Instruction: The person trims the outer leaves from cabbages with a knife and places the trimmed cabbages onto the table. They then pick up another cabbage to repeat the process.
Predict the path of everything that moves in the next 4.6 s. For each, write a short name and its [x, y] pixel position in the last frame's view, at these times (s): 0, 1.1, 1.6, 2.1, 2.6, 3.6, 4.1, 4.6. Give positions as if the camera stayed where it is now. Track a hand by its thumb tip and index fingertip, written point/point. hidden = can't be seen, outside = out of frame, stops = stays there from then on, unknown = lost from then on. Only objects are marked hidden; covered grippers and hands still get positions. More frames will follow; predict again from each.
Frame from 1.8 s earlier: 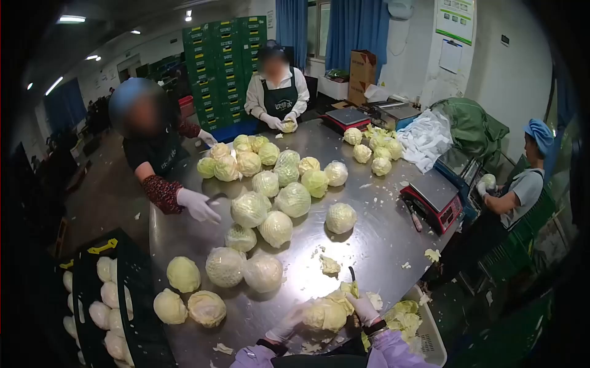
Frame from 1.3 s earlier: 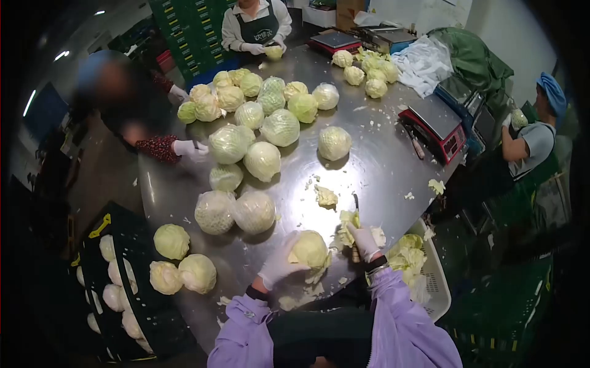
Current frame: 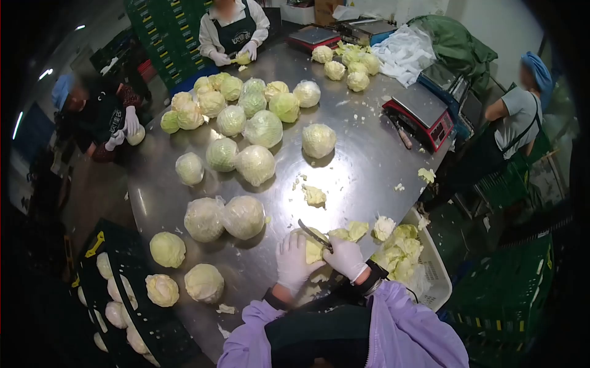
curved knife: [318, 238] [344, 219] [313, 236] [291, 250] [302, 251] [323, 252] [299, 248] [285, 245]
pale green cabbage: [309, 247] [286, 261] [283, 268] [274, 274] [285, 269] [296, 272] [286, 259] [287, 255]
left hand: [324, 263]/[302, 234] [287, 280]/[271, 250] [287, 277]/[273, 254] [270, 286]/[258, 262] [263, 274]/[273, 253] [295, 286]/[281, 258] [289, 262]/[269, 242] [291, 254]/[281, 239]
right hand: [324, 252]/[331, 248] [341, 231]/[346, 227] [305, 244]/[304, 238] [290, 270]/[288, 257] [303, 270]/[299, 243] [315, 254]/[311, 258] [307, 257]/[306, 238] [295, 255]/[297, 236]

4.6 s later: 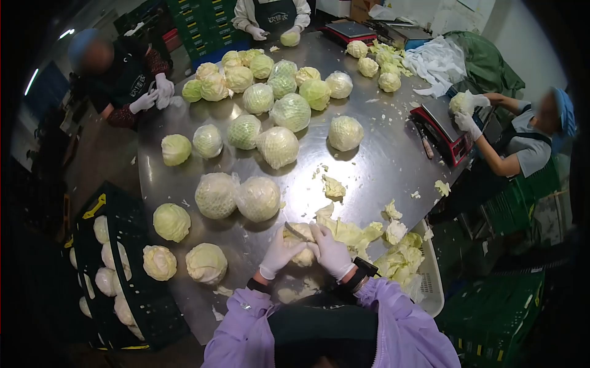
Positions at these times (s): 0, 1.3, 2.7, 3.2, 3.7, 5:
curved knife: [300, 235] hidden [339, 240] [351, 241] hidden hidden
pale green cabbage: [300, 245] [305, 247] [325, 252] [324, 252] [314, 251] [280, 235]
pile of loose cabbage leaves: [350, 234] [352, 242] [365, 233] [365, 233] [365, 233] [388, 236]
left hand: [304, 245]/[295, 227] [313, 262]/[293, 234] [331, 270]/[326, 234] [322, 271]/[327, 235] [316, 274]/[316, 237] [265, 235]/[276, 223]
right hand: [308, 246]/[314, 226] [345, 234]/[353, 215] [341, 255]/[344, 236] [351, 257]/[345, 245] [331, 254]/[333, 233] [353, 235]/[354, 226]

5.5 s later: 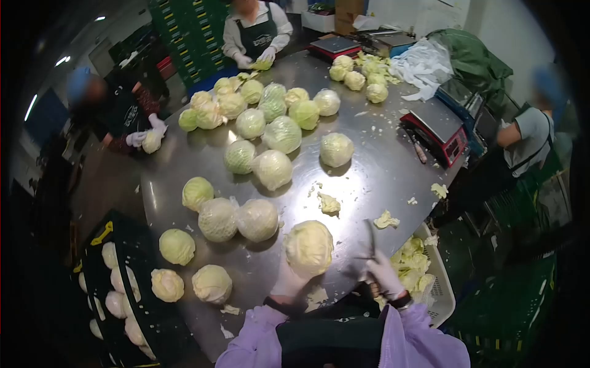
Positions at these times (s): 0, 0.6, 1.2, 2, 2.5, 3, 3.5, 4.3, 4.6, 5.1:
curved knife: [372, 250] [375, 216] [305, 245] [338, 279] [326, 270] [317, 254] [317, 248] [317, 243] [309, 238] [313, 231]
pale green cabbage: [309, 247] [347, 189] [456, 88] stops
pale cream cabbage: [212, 283] [212, 283] [230, 279] [307, 268] [305, 264] [291, 276] [302, 263] [304, 247] [305, 245] [307, 243]
left hand: [288, 245]/[309, 236] [271, 277]/[270, 265] [227, 285]/[203, 273] [317, 273]/[290, 250] [313, 260]/[292, 248] [282, 282]/[270, 258] [299, 263]/[279, 243] [305, 251]/[287, 234] [304, 245]/[293, 229] [308, 242]/[298, 227]
right hand: [368, 260]/[365, 249] [390, 184]/[372, 187] [301, 262]/[298, 251] [338, 298]/[336, 284] [330, 281]/[334, 280] [315, 269]/[314, 260] [321, 263]/[322, 250] [326, 254]/[327, 236] [320, 247]/[321, 228] [320, 238]/[318, 225]

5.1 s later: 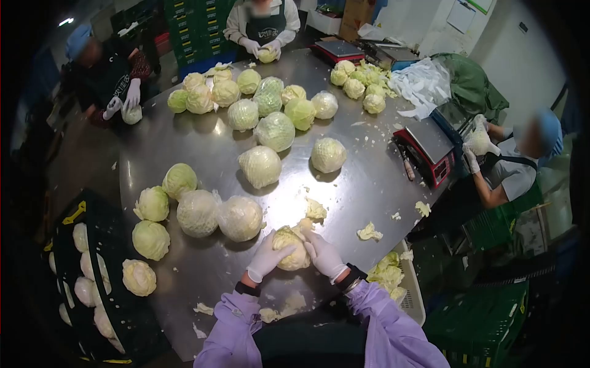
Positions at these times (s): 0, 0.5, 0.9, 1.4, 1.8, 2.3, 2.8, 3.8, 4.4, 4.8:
curved knife: [300, 237] [316, 222] [321, 216] [308, 246] [298, 251] [296, 239] [294, 229] [300, 255] [321, 253] [311, 266]
pale cream cabbage: [291, 248] [293, 249] [287, 254] [287, 264] [286, 262] [288, 258] [276, 275] [280, 272] [278, 280] [289, 283]
left hand: [294, 249]/[283, 232] [292, 255]/[277, 233] [281, 266]/[266, 243] [276, 278]/[255, 258] [289, 272]/[273, 242] [290, 266]/[276, 237] [274, 292]/[262, 262] [277, 290]/[264, 263] [267, 296]/[260, 269] [267, 276]/[272, 269]
right hand: [306, 246]/[305, 231] [317, 227]/[314, 222] [326, 222]/[321, 223] [299, 268]/[305, 240] [307, 261]/[306, 245] [302, 244]/[299, 239] [300, 238]/[299, 235] [301, 276]/[299, 260] [315, 262]/[318, 248] [304, 290]/[302, 270]

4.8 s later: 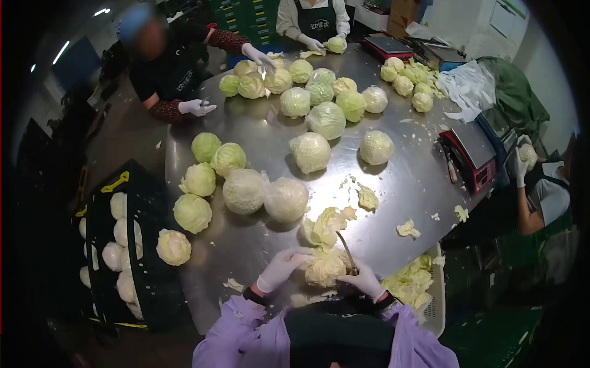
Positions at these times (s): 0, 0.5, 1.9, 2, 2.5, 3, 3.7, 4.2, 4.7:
curved knife: [348, 253] [365, 235] [361, 249] [362, 239] [382, 240] [342, 247] [366, 245] [384, 243] [382, 252]
pale cream cabbage: [324, 267] [346, 268] [360, 257] [360, 259] [364, 262] [354, 277] [316, 262] [299, 251] [326, 254]
pile of loose cabbage leaves: [323, 227] [323, 227] [323, 227] [323, 227] [323, 227] [323, 227] [323, 227] [438, 260] [428, 281]
left hand: [305, 257]/[311, 251] [325, 249]/[332, 246] [348, 279]/[333, 241] [348, 278]/[334, 240] [338, 283]/[336, 247] [327, 295]/[327, 262] [300, 278]/[290, 248] [281, 242]/[308, 242] [288, 240]/[310, 230]
right hand: [337, 276]/[339, 257] [352, 247]/[352, 247] [349, 266]/[359, 243] [354, 261]/[360, 243] [375, 239]/[371, 244] [348, 261]/[354, 249] [323, 250]/[324, 235] [378, 250]/[373, 242] [364, 277]/[361, 254]

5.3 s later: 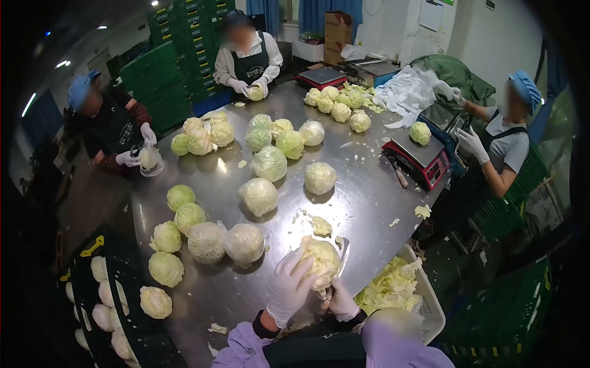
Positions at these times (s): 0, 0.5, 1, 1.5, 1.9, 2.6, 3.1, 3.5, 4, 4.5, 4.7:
curved knife: [339, 267] [328, 296] [356, 273] [354, 278] [367, 263] [291, 268] [362, 287] [288, 262] [302, 276] [317, 292] [309, 292]
pale cream cabbage: [316, 263] [328, 260] [348, 263] [347, 279] [361, 243] [352, 126] stops
yellowish cabbage: [156, 302] [156, 302] [156, 302] [156, 302] [156, 302] [156, 302] [155, 301] [159, 303] [229, 298] [285, 291] [288, 286]
cabbage leaf scrap: [321, 226] [321, 226] [321, 226] [321, 226] [321, 226] [321, 226] [321, 226] [303, 246] [396, 260] hidden hidden
left hand: [313, 278]/[308, 261] [279, 268]/[286, 269] [329, 279]/[334, 265] [322, 301]/[326, 291] [305, 295]/[304, 290] [201, 288]/[179, 277] [165, 300]/[134, 294] [169, 305]/[142, 296] [234, 305]/[210, 287] [294, 301]/[267, 281] [297, 291]/[271, 271]
right hand: [334, 276]/[318, 278] [349, 268]/[320, 269] [355, 274]/[339, 276] [352, 276]/[339, 280] [370, 253]/[353, 254] [299, 278]/[296, 253] [371, 291]/[380, 276] [295, 277]/[297, 253] [381, 286]/[387, 269] [326, 307]/[325, 293] [317, 300]/[316, 292]

